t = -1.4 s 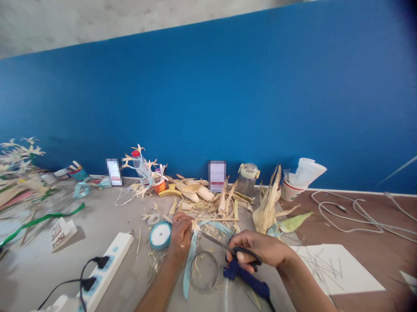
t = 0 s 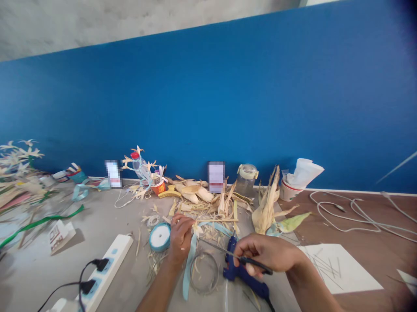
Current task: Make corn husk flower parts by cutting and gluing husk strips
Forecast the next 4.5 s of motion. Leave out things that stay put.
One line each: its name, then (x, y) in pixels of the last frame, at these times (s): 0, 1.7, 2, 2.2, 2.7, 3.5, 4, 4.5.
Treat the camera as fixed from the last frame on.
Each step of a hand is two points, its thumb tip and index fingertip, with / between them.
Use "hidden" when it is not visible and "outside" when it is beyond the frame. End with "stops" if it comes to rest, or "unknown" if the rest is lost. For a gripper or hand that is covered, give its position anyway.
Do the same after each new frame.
black-handled scissors: (235, 256) (228, 249) (229, 239) (225, 235) (212, 230) (218, 249) stops
small corn husk flower: (197, 228) (191, 225) (186, 217) (181, 212) (182, 214) (194, 224) (197, 224) (198, 226)
left hand: (189, 225)/(196, 224) (193, 224)/(194, 229) (188, 219)/(192, 222) (185, 217)/(189, 218) (186, 217)/(186, 218) (189, 221)/(192, 220) (192, 222)/(196, 223) (193, 223)/(197, 224)
right hand: (244, 275)/(237, 271) (228, 259)/(227, 260) (229, 250)/(227, 250) (224, 239)/(223, 237) (208, 232)/(208, 234) (219, 256)/(217, 259) (219, 254)/(219, 260) (220, 256)/(221, 261)

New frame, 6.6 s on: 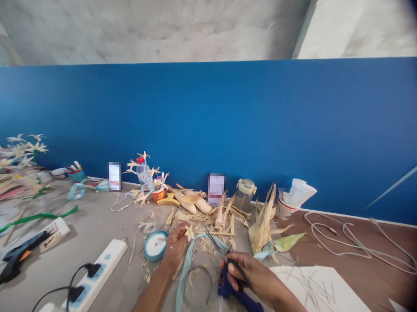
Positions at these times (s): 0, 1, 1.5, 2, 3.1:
black-handled scissors: (225, 257) (214, 250) (216, 250) (215, 248) (193, 259)
small corn husk flower: (190, 232) (181, 226) (184, 223) (186, 226) (182, 225)
left hand: (191, 232)/(191, 232) (186, 229)/(187, 229) (187, 228)/(184, 228) (188, 228)/(185, 225) (183, 225)/(183, 227)
right hand: (224, 263)/(223, 270) (210, 257)/(209, 256) (212, 254)/(209, 256) (217, 254)/(214, 247) (181, 226)/(183, 226)

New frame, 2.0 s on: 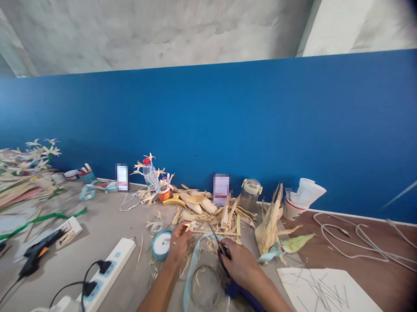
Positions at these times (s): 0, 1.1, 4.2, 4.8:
black-handled scissors: (221, 248) (203, 252) stops
small corn husk flower: (192, 226) (186, 226) (154, 227) (154, 227)
right hand: (223, 254)/(220, 247) (187, 225)/(188, 225) (168, 224)/(167, 224) unknown

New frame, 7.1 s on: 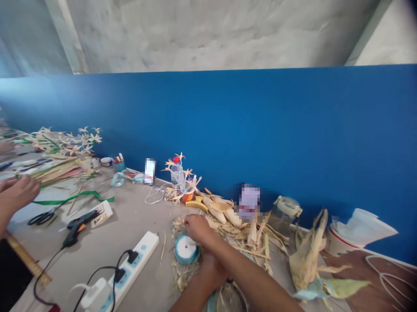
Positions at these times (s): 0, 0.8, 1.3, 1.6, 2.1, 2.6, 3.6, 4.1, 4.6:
right hand: (188, 225)/(185, 226) (225, 230)/(220, 232) (224, 249)/(222, 230) (221, 250)/(225, 252) (240, 248)/(238, 241) (244, 212)/(242, 208) (240, 245)/(232, 239) outside outside

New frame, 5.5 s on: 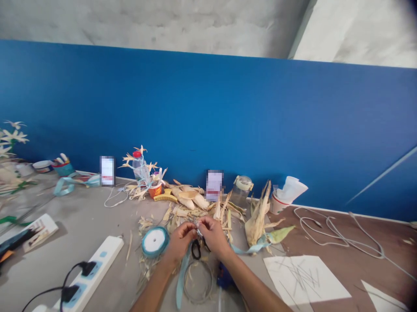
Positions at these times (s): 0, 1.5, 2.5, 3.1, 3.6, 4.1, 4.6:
flat pale corn husk piece: hidden (199, 201) (187, 206) (191, 222) (192, 223) (189, 222) (193, 223)
left hand: (197, 229)/(197, 230) (179, 219)/(179, 224) (179, 218)/(179, 220) (194, 224)/(196, 222) (196, 226)/(197, 224) (193, 223)/(191, 224) (193, 223)/(186, 213)
right hand: (199, 223)/(198, 228) (203, 204)/(200, 206) (191, 214)/(189, 213) (197, 227)/(199, 229) (200, 228)/(198, 218) (207, 230)/(202, 230) (201, 241)/(198, 239)

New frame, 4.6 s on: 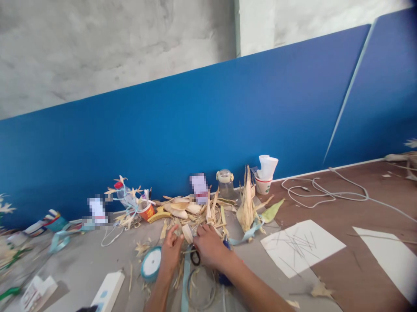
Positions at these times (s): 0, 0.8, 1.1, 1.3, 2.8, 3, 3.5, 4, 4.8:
left hand: (184, 232)/(180, 225) (185, 233)/(185, 240) (177, 230)/(178, 238) unknown
right hand: (198, 247)/(196, 246) (198, 236)/(191, 237) (202, 230)/(196, 233) (203, 218)/(201, 215) (195, 229)/(194, 216) (193, 239)/(187, 227) (192, 229)/(193, 242) (197, 224)/(200, 237) (210, 209)/(210, 211)

